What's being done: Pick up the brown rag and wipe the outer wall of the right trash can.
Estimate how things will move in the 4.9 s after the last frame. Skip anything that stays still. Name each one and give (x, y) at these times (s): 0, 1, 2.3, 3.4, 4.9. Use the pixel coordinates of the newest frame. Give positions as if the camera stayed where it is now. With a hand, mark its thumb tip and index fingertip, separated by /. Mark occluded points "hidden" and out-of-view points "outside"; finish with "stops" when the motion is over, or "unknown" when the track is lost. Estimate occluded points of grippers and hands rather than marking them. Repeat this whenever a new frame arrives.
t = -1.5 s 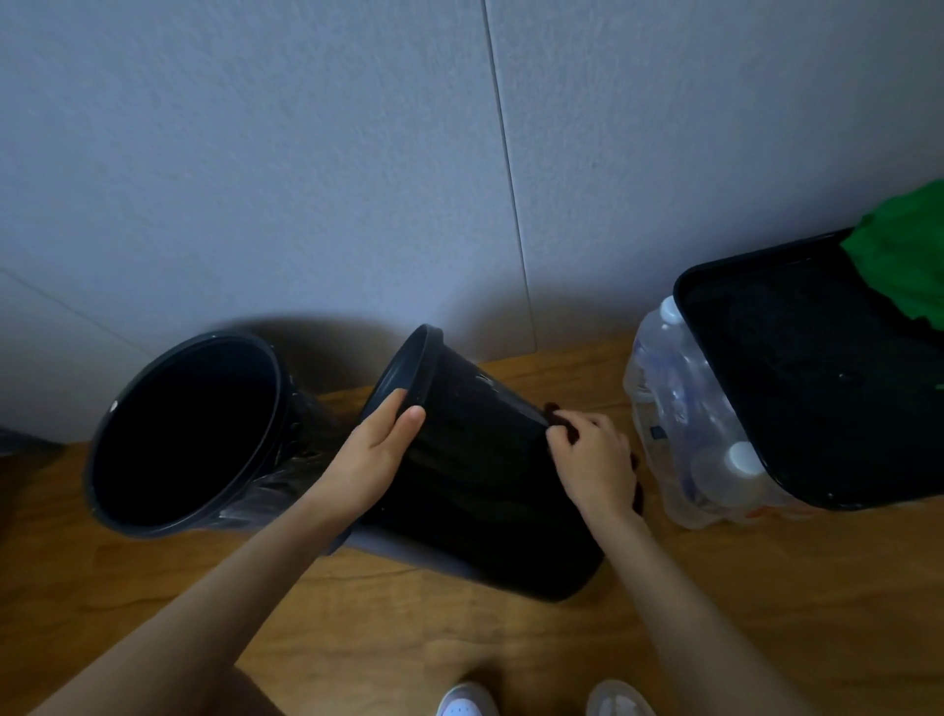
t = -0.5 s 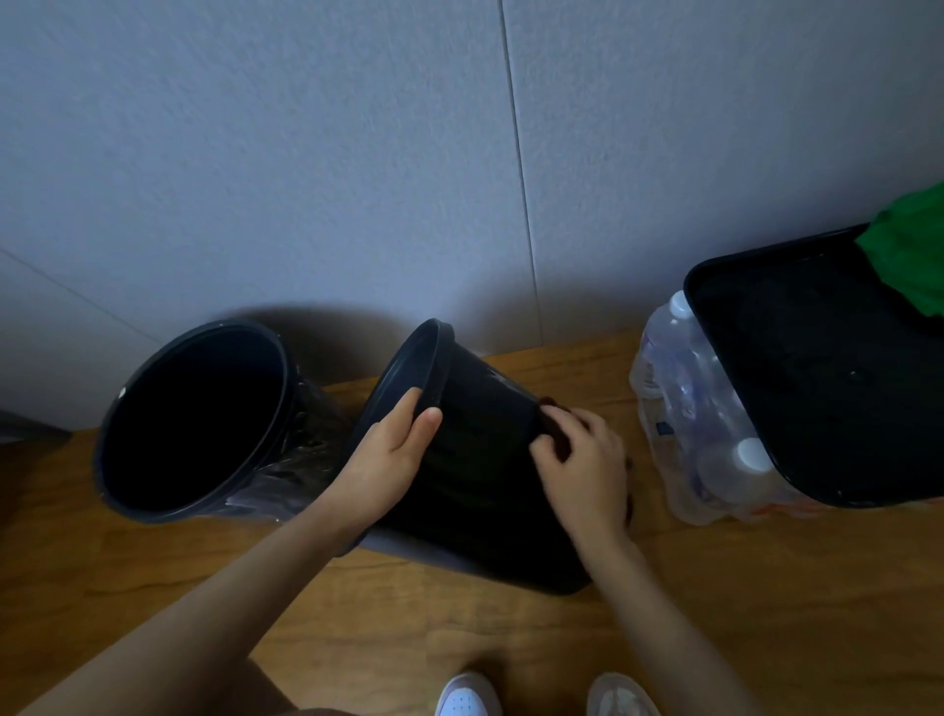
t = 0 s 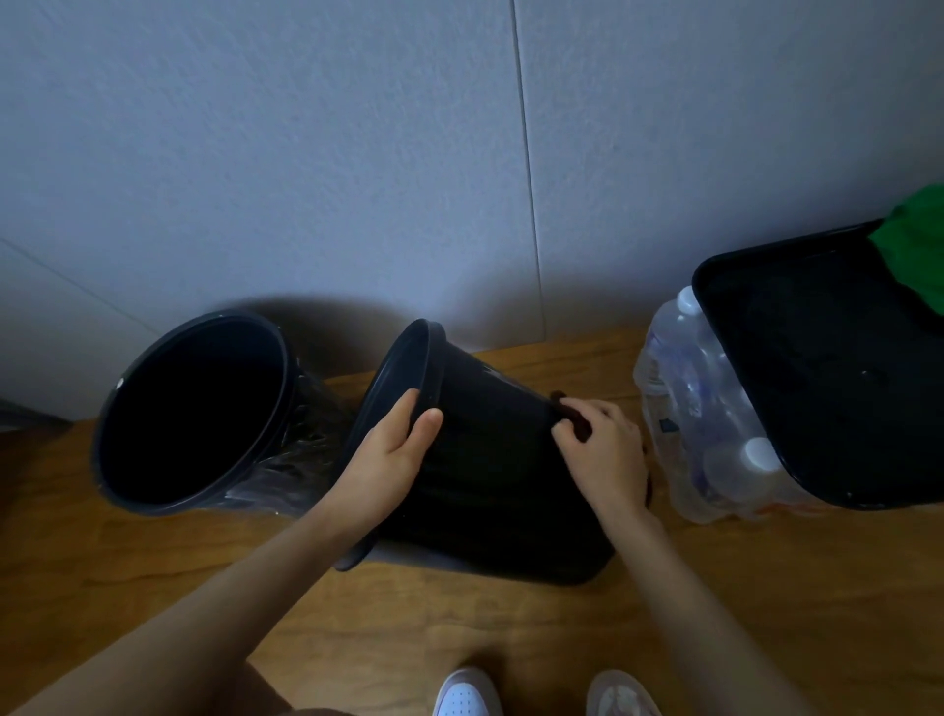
black trash can with deer logo: (475, 464) (472, 449) (481, 454) (495, 451) (484, 461)
brown rag: (575, 422) (562, 441) (471, 411) (586, 405) (489, 362)
left hand: (445, 408)/(461, 398) (452, 394)/(472, 395) (437, 384)/(457, 414) (451, 393)/(479, 410) (446, 409)/(459, 436)
right hand: (560, 418)/(560, 394) (536, 441)/(558, 403) (432, 437)/(448, 364) (559, 407)/(574, 386) (470, 371)/(494, 335)

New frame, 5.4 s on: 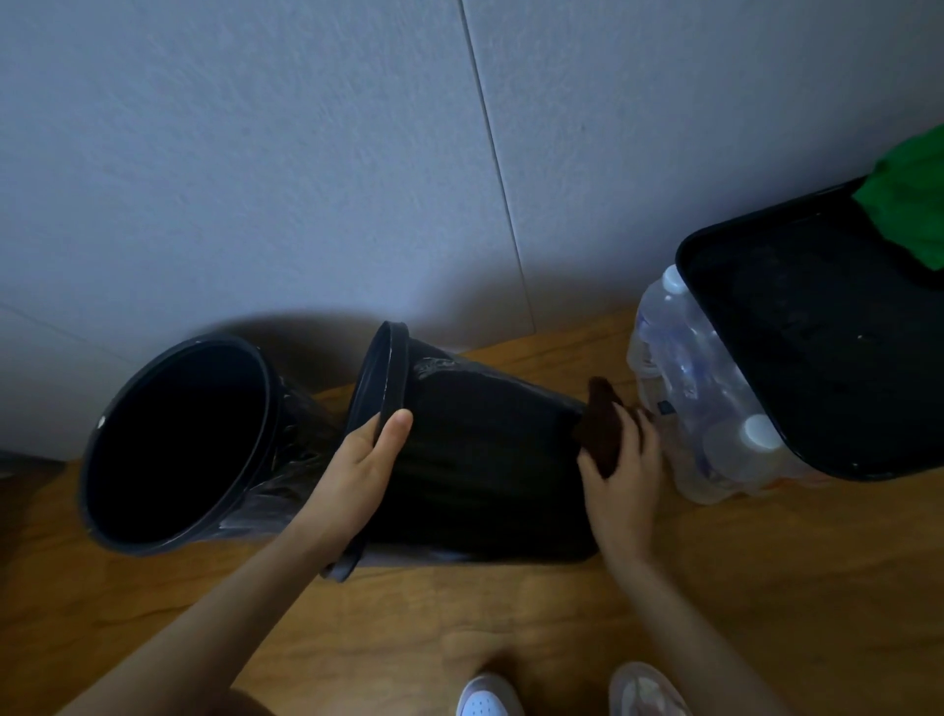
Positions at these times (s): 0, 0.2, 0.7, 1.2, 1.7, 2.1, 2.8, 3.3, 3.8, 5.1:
black trash can with deer logo: (469, 464) (471, 464) (470, 472) (469, 469) (462, 474) (462, 476) (464, 473) (453, 436) (449, 446) (462, 470)
brown rag: (600, 425) (525, 420) (627, 444) (624, 432) (551, 478) (501, 460) (577, 423) (453, 424) (547, 400) (514, 442)
left hand: (405, 405)/(437, 412) (419, 408)/(449, 420) (430, 441)/(448, 424) (405, 384)/(433, 396) (410, 376)/(435, 384) (399, 381)/(422, 388) (405, 389)/(430, 395) (420, 405)/(452, 411) (440, 410)/(445, 401) (385, 400)/(411, 423)
right hand: (580, 451)/(613, 405) (503, 455)/(530, 391) (602, 455)/(629, 425) (598, 452)/(621, 420) (552, 437)/(584, 394) (473, 513)/(507, 430) (567, 447)/(592, 390) (441, 463)/(447, 386) (537, 415)/(552, 366) (504, 473)/(521, 410)

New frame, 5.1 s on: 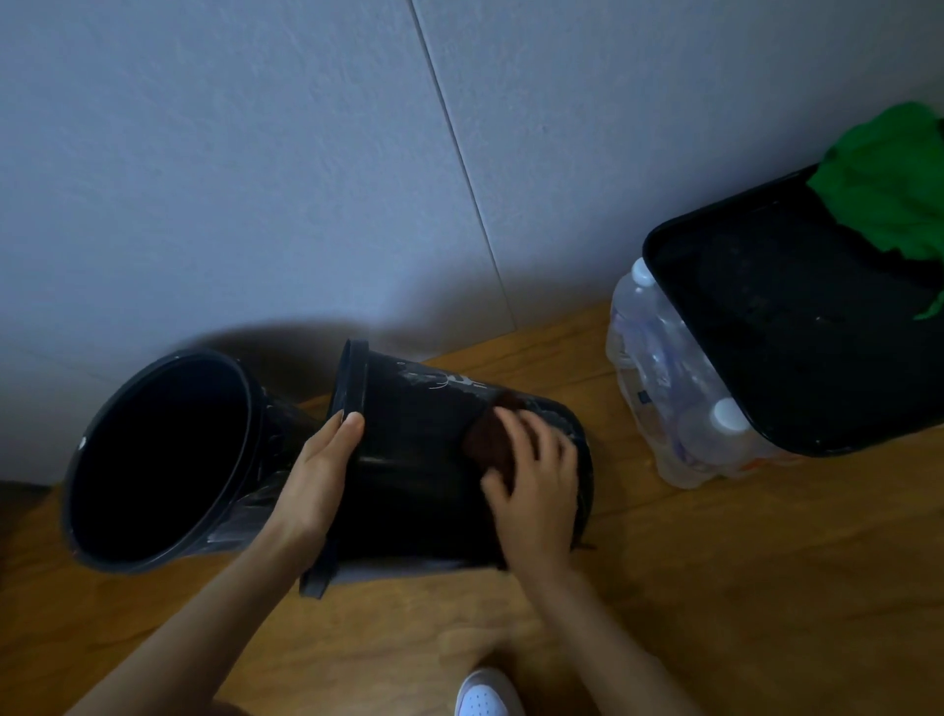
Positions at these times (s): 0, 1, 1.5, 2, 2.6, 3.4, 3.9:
black trash can with deer logo: (443, 469) (449, 470) (452, 474) (460, 473) (454, 474) (463, 469) (458, 476)
brown rag: (494, 440) (553, 402) (452, 433) (596, 425) (555, 466) (579, 396) (462, 412)
left hand: (363, 405)/(391, 427) (381, 418)/(411, 417) (407, 410)/(414, 409) (400, 419)/(423, 410) (411, 391)/(438, 410) (380, 416)/(410, 417) (385, 411)/(413, 414)
right hand: (486, 470)/(500, 408) (549, 403)/(556, 373) (442, 465)/(451, 401) (587, 425)/(598, 404) (539, 491)/(557, 432) (577, 399)/(586, 374) (457, 434)/(461, 381)

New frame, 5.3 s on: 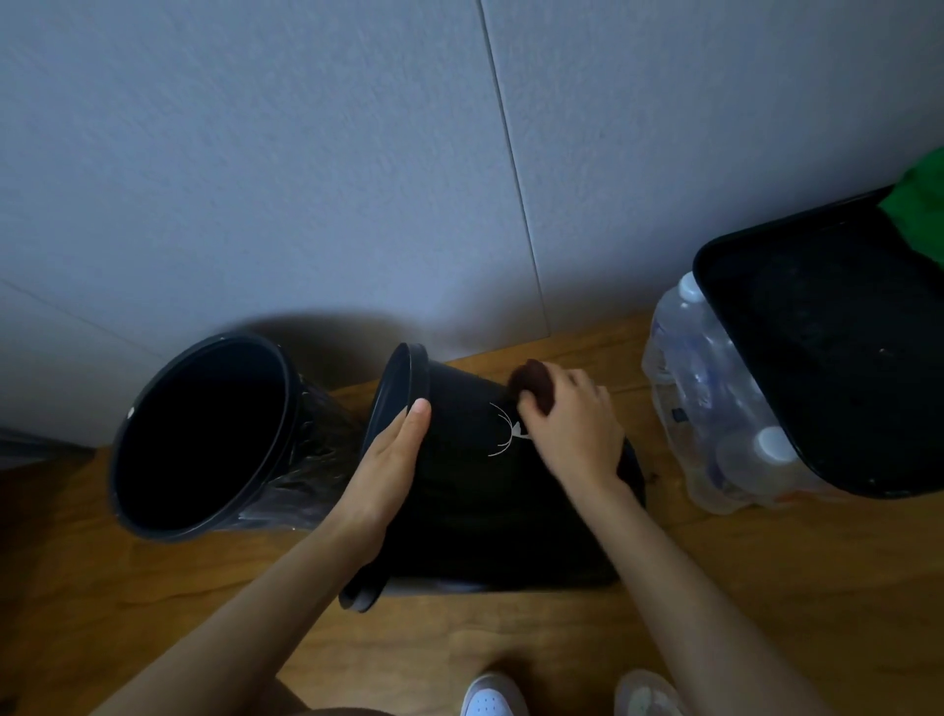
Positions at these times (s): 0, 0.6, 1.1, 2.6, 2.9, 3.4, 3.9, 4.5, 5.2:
brown rag: (533, 387) (457, 397) (588, 415) (565, 461) (558, 451) (463, 415) (623, 432) (559, 389) (497, 450)
left hand: (433, 388)/(447, 393) (433, 399)/(469, 417) (436, 399)/(469, 410) (425, 395)/(452, 420) (429, 395)/(457, 417) (439, 399)/(467, 428) (435, 401)/(470, 417) (438, 405)/(470, 426) (422, 389)/(450, 408)
right hand: (525, 386)/(540, 358) (448, 406)/(460, 354) (581, 418)/(600, 383) (586, 397)/(562, 412) (572, 402)/(578, 392) (449, 434)/(472, 363) (616, 442)/(638, 403) (548, 388)/(567, 354) (491, 475)/(517, 414)

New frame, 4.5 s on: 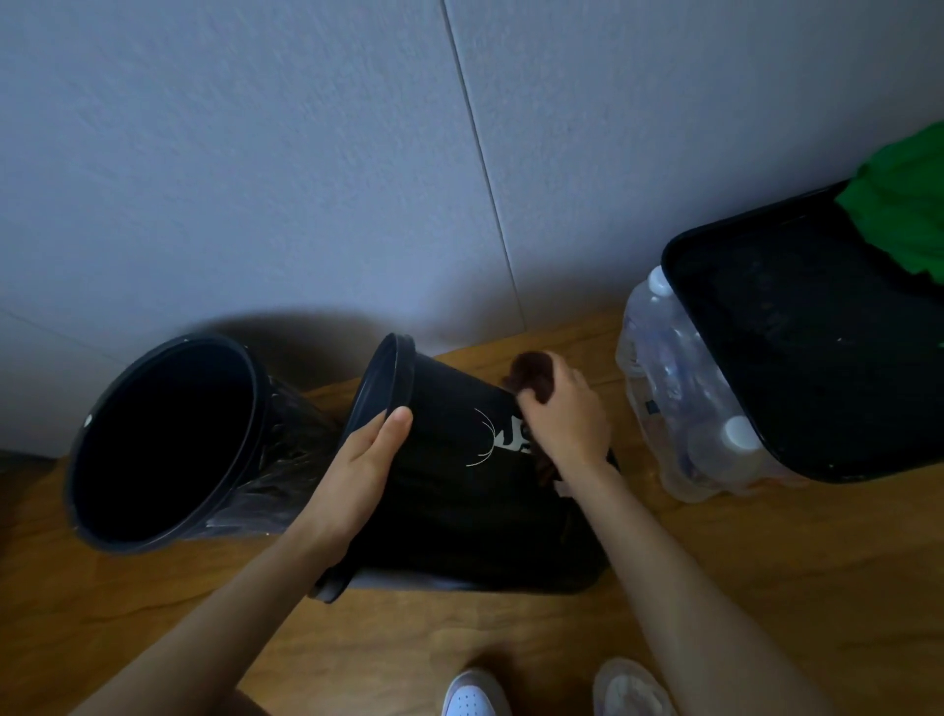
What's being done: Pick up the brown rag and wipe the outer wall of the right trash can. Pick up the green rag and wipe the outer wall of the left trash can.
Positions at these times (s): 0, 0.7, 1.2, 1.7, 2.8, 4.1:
black trash can with deer logo: (463, 478) (457, 483) (466, 479) (440, 406) (490, 355) (483, 360)
brown rag: (533, 384) (469, 448) (628, 451) (653, 478) (749, 302) (745, 319)
green rag: (900, 198) (900, 198) (900, 198) (900, 198) (900, 198) outside
left hand: (407, 404)/(441, 424) (392, 388)/(421, 406) (408, 388)/(430, 397) (491, 394)/(494, 343) (578, 402)/(569, 367) (646, 348)/(634, 308)
right hand: (522, 384)/(541, 349) (464, 473)/(489, 411) (610, 459)/(651, 423) (653, 446)/(685, 421) (734, 280)/(790, 229) (910, 249)/outside

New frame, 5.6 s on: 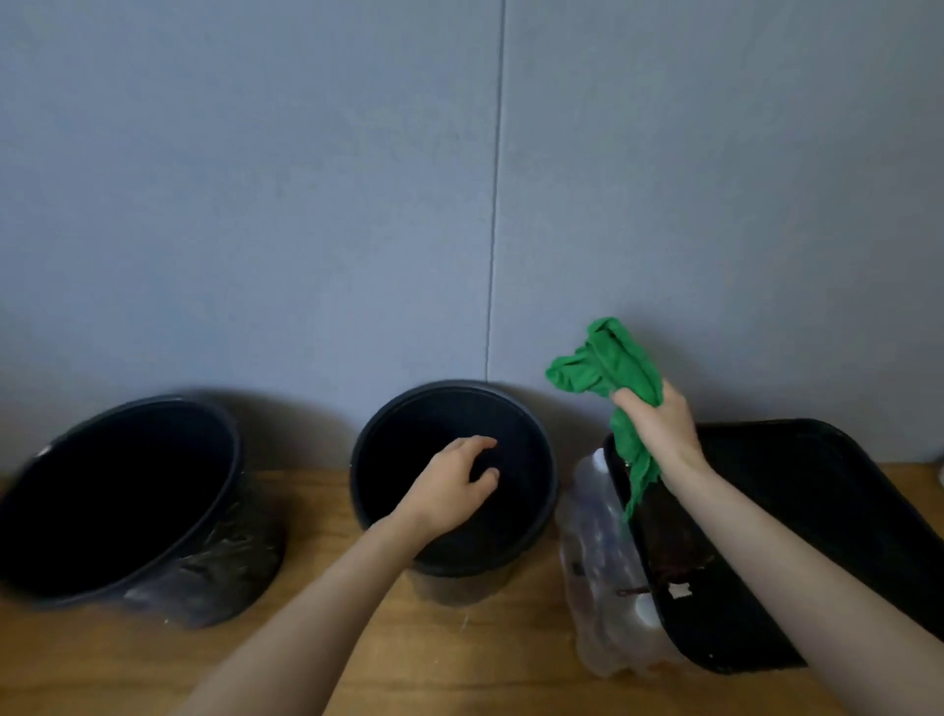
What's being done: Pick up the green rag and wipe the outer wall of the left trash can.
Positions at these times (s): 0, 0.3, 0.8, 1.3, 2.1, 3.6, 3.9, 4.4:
black trash can with white smears: (140, 509) (140, 509) (136, 520) (184, 571) (164, 592) (155, 589) (160, 588) (151, 584)
green rag: (617, 384) (446, 416) (321, 468) (298, 499) (208, 555) (249, 540) (175, 550) (300, 549)
left hand: (497, 463)/(495, 428) (293, 476)/(262, 433) (170, 533)/(181, 528) (91, 527)/(113, 540) (98, 529)/(122, 548) (62, 532)/(83, 539) (72, 536)/(82, 553) (80, 529)/(62, 539)
right hand: (612, 392)/(613, 384) (436, 426)/(433, 420) (299, 480)/(297, 462) (282, 485)/(276, 498) (166, 548)/(176, 523) (219, 504)/(239, 484) (108, 544)/(134, 509) (266, 528)/(282, 504)

